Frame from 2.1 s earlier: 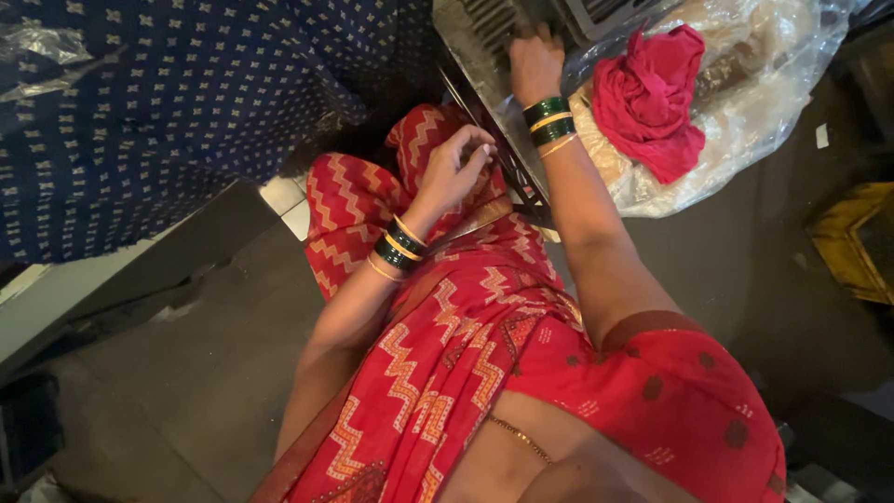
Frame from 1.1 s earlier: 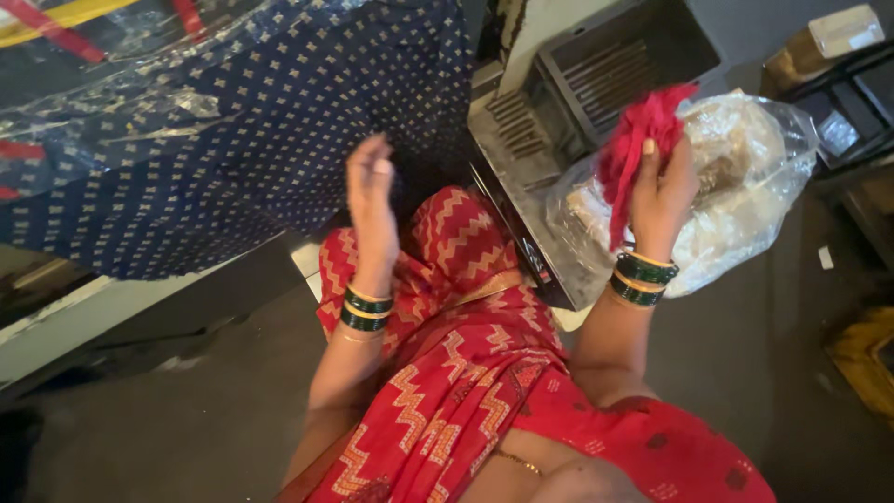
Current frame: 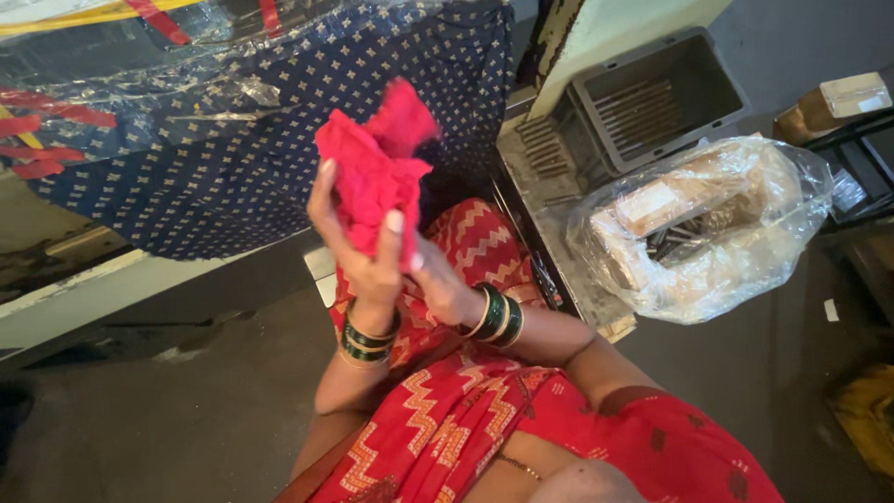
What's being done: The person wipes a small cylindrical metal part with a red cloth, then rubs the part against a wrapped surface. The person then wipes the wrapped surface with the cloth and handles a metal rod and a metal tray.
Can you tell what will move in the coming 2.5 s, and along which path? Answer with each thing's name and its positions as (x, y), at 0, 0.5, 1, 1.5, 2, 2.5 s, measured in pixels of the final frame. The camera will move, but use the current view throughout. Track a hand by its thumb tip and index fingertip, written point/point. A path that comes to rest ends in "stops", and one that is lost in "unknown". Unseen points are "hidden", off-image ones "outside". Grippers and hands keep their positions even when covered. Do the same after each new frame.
red cloth: (374, 168) (347, 184) (468, 226) (373, 149) (415, 127) (452, 143)
left hand: (392, 220)/(362, 190) (322, 226)/(325, 199) (527, 276)/(531, 258) (413, 207)/(414, 153) (432, 183)/(450, 118) (470, 172)/(468, 154)
right hand: (416, 258)/(383, 227) (422, 196)/(432, 142) (452, 129)/(475, 69) (427, 233)/(408, 150) (451, 109)/(427, 94) (523, 90)/(500, 88)

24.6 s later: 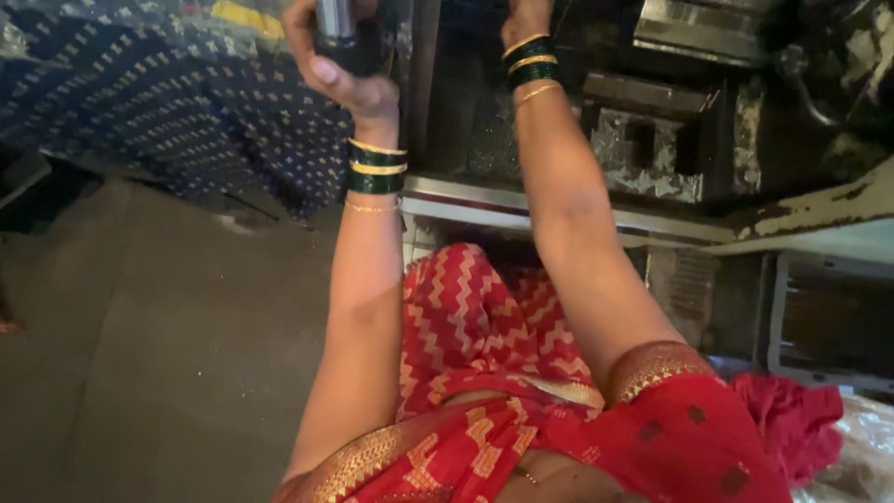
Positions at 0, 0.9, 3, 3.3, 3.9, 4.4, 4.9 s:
sliding machine door with blue patterned cover: (168, 84) (194, 70) (313, 182) stops
cylindrical metal rod: hidden outside (665, 318) (667, 319) hidden hidden hidden
left hand: (309, 63)/outside (308, 81)/(320, 12) (486, 133)/(438, 99) (625, 267)/(644, 265) (655, 340)/(672, 343) (648, 345)/(660, 348) (639, 323)/(648, 324)

